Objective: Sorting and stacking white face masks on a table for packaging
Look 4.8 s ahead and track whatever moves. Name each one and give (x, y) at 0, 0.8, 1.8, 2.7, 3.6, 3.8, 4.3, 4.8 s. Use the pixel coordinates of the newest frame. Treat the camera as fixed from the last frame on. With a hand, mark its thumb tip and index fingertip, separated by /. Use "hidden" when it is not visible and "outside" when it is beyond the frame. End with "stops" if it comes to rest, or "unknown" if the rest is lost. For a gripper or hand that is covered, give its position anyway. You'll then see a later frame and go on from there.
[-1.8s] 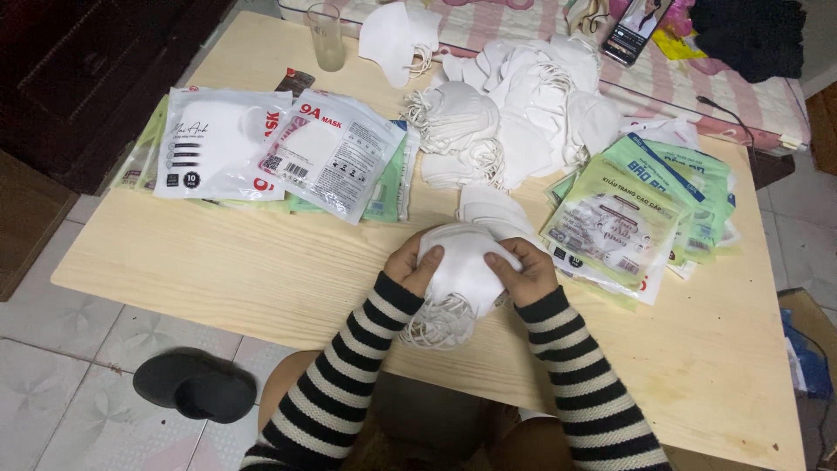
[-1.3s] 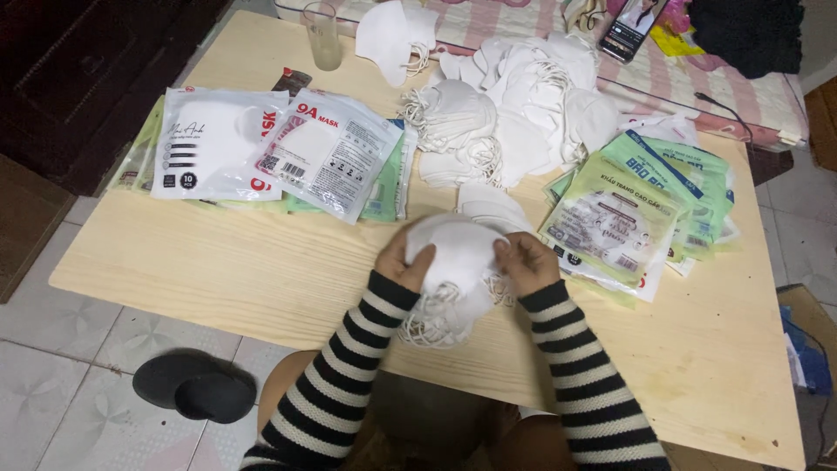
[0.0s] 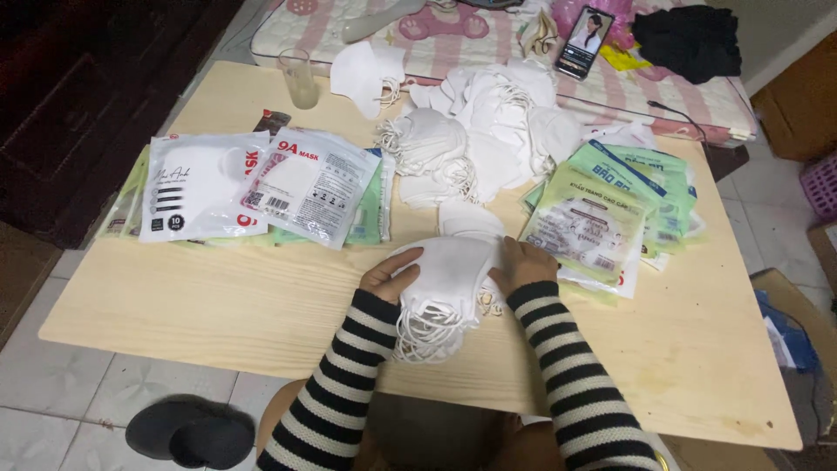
thick stack of white masks: (439, 296) (436, 297) (432, 302) (439, 308) (440, 308) (442, 299) (443, 303) (444, 321)
white face mask: (481, 239) (517, 247) (490, 304) (454, 286) (453, 290) hidden hidden hidden
left hand: (417, 267)/(414, 248) (412, 261)/(415, 253) (409, 249)/(424, 259) (415, 248)/(427, 264) (431, 261)/(433, 272) (425, 262)/(429, 266) (424, 271)/(423, 257) (427, 296)/(440, 266)
right hand: (492, 270)/(507, 239) (552, 240)/(561, 229) (496, 278)/(493, 261) (478, 269)/(480, 261) (476, 264)/(477, 256) (494, 252)/(496, 242) (489, 271)/(508, 235) (503, 262)/(507, 247)

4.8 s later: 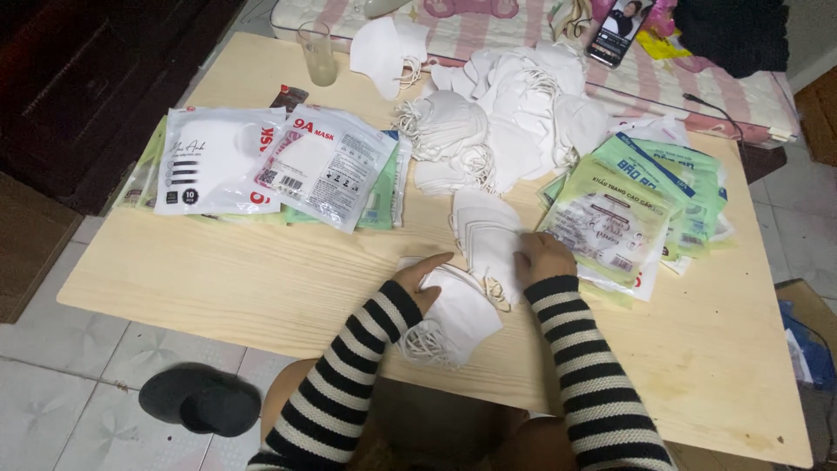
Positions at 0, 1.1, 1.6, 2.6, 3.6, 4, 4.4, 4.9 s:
small bundle of white masks: hidden hidden hidden (459, 271) (402, 233) (398, 232) (393, 226) (382, 221)
thin pile of white masks: (487, 235) (487, 235) (487, 235) (487, 235) (483, 235) (482, 236) (465, 224) (428, 165)
white face mask: (494, 253) (465, 299) hidden hidden hidden hidden hidden hidden
white face mask: hidden (493, 247) (496, 249) (462, 271) hidden hidden hidden hidden
left hand: (436, 287)/(451, 257) (443, 281)/(440, 292) (441, 272)/(442, 282) (428, 249)/(443, 251) (359, 219)/(373, 215) (354, 219)/(366, 215) (347, 217)/(358, 209) (338, 217)/(349, 209)
right hand: (517, 256)/(522, 241) (502, 254)/(514, 238) (507, 259)/(523, 233) (491, 253)/(485, 250) (488, 249)/(505, 202) (488, 247)/(504, 207) (466, 222)/(478, 194) (438, 317)/(443, 247)

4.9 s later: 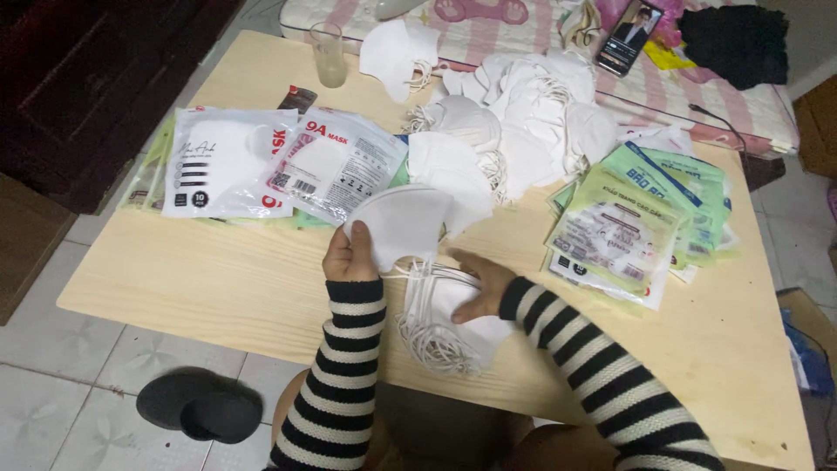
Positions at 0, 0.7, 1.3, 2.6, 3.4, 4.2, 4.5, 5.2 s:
thick stack of white masks: (458, 321) (527, 219) (535, 212) stops
small bundle of white masks: (399, 226) (411, 236) (384, 223) (475, 305) (442, 260) (374, 221) (377, 225) (448, 269)
thin pile of white masks: (447, 173) (447, 173) (447, 173) (447, 173) (447, 173) (433, 168) (432, 170) (498, 306)
white face mask: hidden (462, 202) (462, 202) (482, 308) hidden hidden hidden hidden
left hand: (355, 222)/(366, 214) (369, 227)/(379, 222) (339, 223)/(348, 215) (457, 265)/(467, 274) (428, 251)/(431, 238) (342, 219)/(341, 205) (343, 219)/(343, 205) (427, 244)/(433, 238)
right hand: (450, 323)/(453, 252) (522, 233)/(542, 172) (499, 219)/(499, 203) (493, 287)/(498, 270) (490, 240)/(492, 231) (456, 168)/(458, 162) (456, 169)/(457, 166) (512, 280)/(514, 270)

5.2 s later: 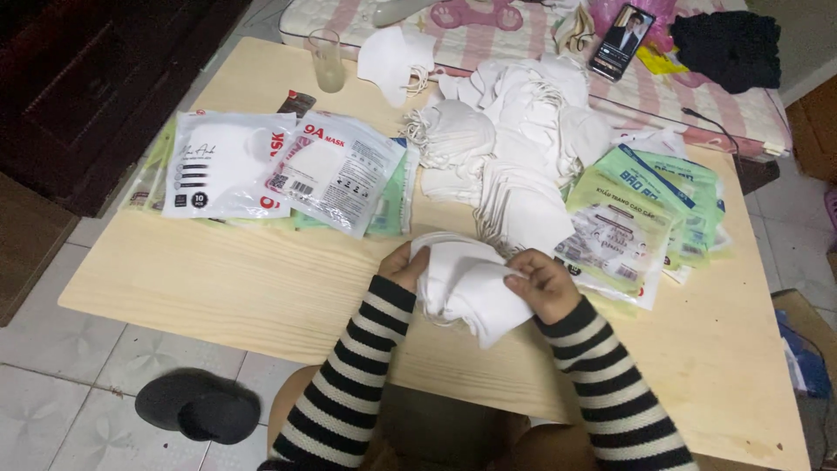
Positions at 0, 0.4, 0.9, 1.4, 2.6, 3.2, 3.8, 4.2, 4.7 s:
small bundle of white masks: (445, 268) (449, 279) (446, 280) (466, 296) (457, 284) (458, 292) (461, 285) stops
thin pile of white masks: (489, 300) (492, 296) (509, 286) (481, 292) hidden hidden hidden hidden hidden
white face mask: hidden hidden hidden (536, 223) (527, 227) (468, 277) hidden hidden hidden
white face mask: hidden hidden hidden hidden hidden (531, 226) (531, 226) (519, 233) (466, 278)
left hand: (424, 244)/(430, 238) (434, 250)/(443, 251) (437, 256)/(443, 253) (458, 266)/(459, 263) (437, 266)/(452, 260) (435, 258)/(440, 258) stops
right hand: (507, 278)/(509, 269) (501, 278)/(502, 270) (520, 275)/(523, 265) (482, 277)/(485, 268) (558, 222)/(563, 221) (500, 248)/(500, 246) (536, 247)/(566, 218) (548, 234)/(554, 229) (530, 244)/(544, 224)

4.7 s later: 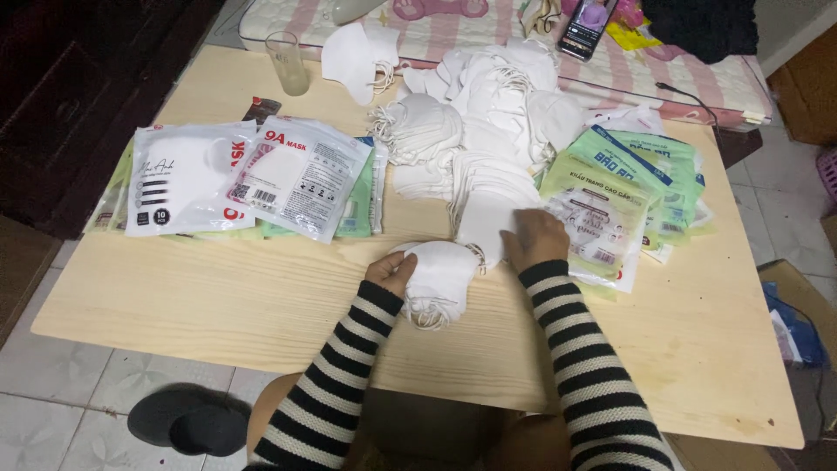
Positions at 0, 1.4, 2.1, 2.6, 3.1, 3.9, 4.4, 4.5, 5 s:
white face mask: hidden (497, 214) (487, 231) (445, 273) hidden hidden hidden hidden hidden
white face mask: hidden hidden hidden (502, 213) (502, 213) (493, 222) (450, 267) (446, 272) hidden
right hand: (506, 232)/(519, 211) (494, 235)/(506, 214) (518, 220)/(523, 213) (470, 256)/(471, 250) (514, 235)/(540, 205) (529, 216)/(533, 215) (490, 247)/(489, 242) (481, 251)/(481, 247) (507, 239)/(526, 209)

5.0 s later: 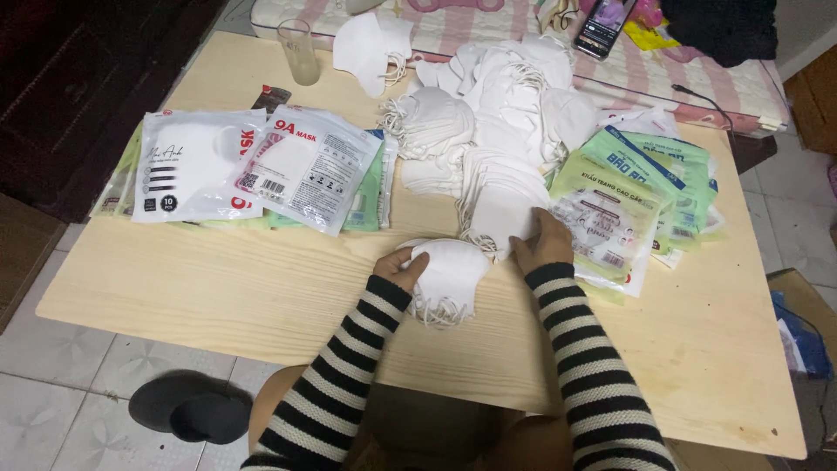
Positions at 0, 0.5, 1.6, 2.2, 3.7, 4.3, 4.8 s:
small bundle of white masks: (447, 276) (446, 277) (443, 273) (445, 293) (452, 285) (457, 289) (443, 297)
white face mask: (505, 213) (499, 217) (447, 263) hidden hidden hidden hidden
left hand: (426, 252)/(428, 251) (425, 251)/(426, 250) (420, 251)/(419, 246) (422, 251)/(422, 241) (445, 264)/(449, 262) (458, 284)/(452, 260) (419, 238)/(425, 234)
right hand: (516, 238)/(536, 209) (515, 235)/(524, 225) (487, 253)/(491, 243) (468, 289)/(457, 270) (463, 291)/(459, 263) (465, 293)/(473, 265) (435, 309)/(445, 288)

